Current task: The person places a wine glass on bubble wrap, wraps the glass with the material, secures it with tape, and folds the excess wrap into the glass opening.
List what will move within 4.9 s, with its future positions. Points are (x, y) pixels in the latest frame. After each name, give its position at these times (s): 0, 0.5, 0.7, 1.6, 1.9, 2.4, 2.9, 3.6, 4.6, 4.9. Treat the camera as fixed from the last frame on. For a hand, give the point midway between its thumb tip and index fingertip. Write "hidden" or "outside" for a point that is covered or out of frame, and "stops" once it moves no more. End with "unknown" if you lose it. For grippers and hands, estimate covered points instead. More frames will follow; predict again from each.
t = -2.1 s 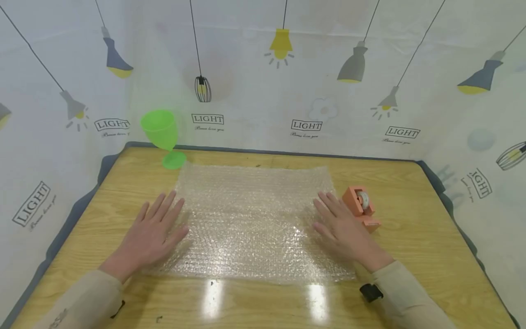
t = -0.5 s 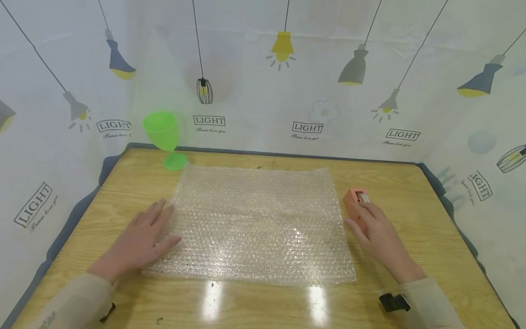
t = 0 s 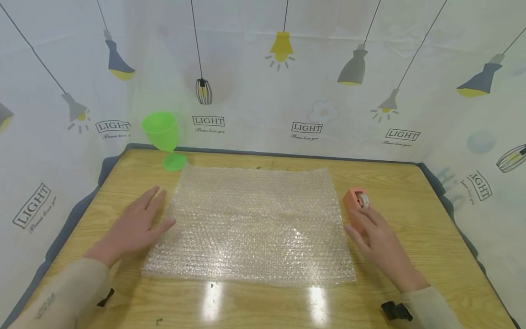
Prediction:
left hand: (175, 203) (174, 190) (174, 185) (166, 157) (165, 149) (161, 133) (164, 127) (165, 127) (166, 119) (170, 116)
right hand: (344, 215) (341, 222) (339, 225) (332, 240) (329, 245) (329, 251) stops

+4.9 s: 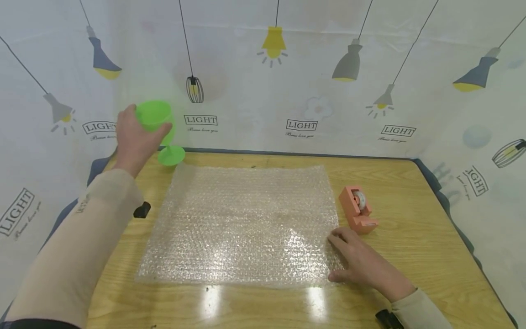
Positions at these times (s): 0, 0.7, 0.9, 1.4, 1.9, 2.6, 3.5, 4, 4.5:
green plastic wine glass: (162, 133) (165, 135) (167, 139) (173, 147) (180, 153) (185, 163) (190, 173) (200, 178) (213, 183)
left hand: (159, 115) (165, 118) (168, 123) (175, 133) (183, 140) (188, 150) (193, 160) (203, 166) (215, 170)

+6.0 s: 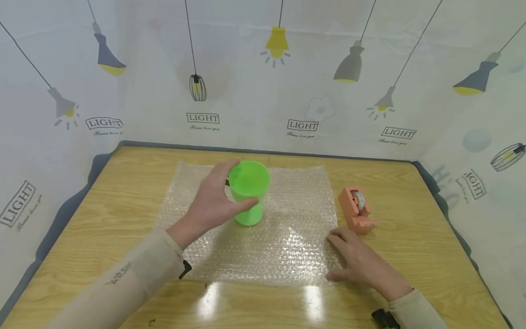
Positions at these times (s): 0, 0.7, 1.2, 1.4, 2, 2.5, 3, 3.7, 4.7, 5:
green plastic wine glass: (249, 192) (267, 199) (276, 202) (279, 204) (296, 215) (306, 223) (315, 230) (317, 234) (314, 229) (314, 228)
left hand: (251, 180) (268, 188) (278, 191) (281, 194) (297, 204) (306, 211) (314, 217) (316, 206) (302, 189) (302, 192)

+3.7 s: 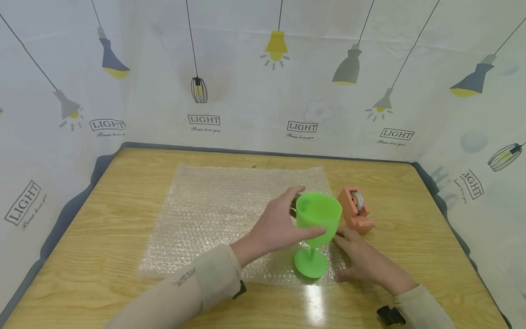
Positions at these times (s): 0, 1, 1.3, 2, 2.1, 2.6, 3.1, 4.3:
left hand: (314, 205) (301, 189) (301, 192) (303, 194) (303, 194) (308, 196) (314, 208) (315, 209)
right hand: (327, 250) (329, 250) (329, 251) (330, 251) (330, 250) (329, 250) (329, 250) (328, 225)

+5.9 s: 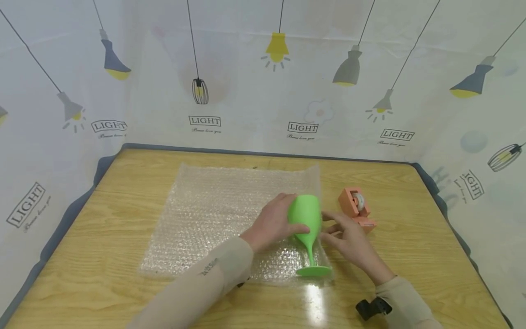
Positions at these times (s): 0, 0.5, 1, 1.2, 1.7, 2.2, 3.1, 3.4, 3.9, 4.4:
green plastic wine glass: (307, 230) (299, 230) (293, 230) (291, 229) (288, 230) (287, 230) (285, 229) (285, 229) (281, 230) (278, 230)
clear bubble wrap sheet: (245, 221) (243, 220) (241, 219) (240, 219) (239, 219) (239, 218) (239, 219) (239, 218) (236, 218) (234, 218)
left hand: (303, 210) (294, 211) (296, 214) (293, 217) (290, 219) (287, 218) (280, 212) (280, 211) (276, 213) (270, 207)
right hand: (318, 220) (309, 220) (302, 219) (297, 219) (293, 217) (301, 207) (296, 205) (296, 205) (291, 206) (287, 205)

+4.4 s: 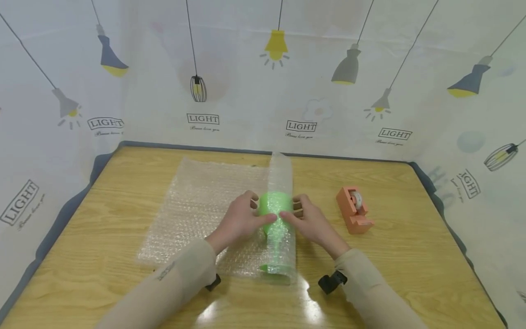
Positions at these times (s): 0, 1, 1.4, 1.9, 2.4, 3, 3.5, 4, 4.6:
green plastic wine glass: (276, 228) (270, 227) (266, 228) (262, 228) (258, 228) (255, 228) (250, 228) (249, 227) (256, 229)
clear bubble wrap sheet: (233, 217) (229, 217) (227, 216) (225, 216) (223, 216) (222, 217) (220, 216) (220, 216) (226, 219)
left hand: (268, 206) (265, 206) (256, 207) (250, 214) (254, 217) (248, 214) (245, 210) (245, 208) (250, 211)
right hand: (285, 204) (283, 201) (278, 204) (271, 204) (268, 204) (268, 203) (263, 206) (262, 207) (268, 206)

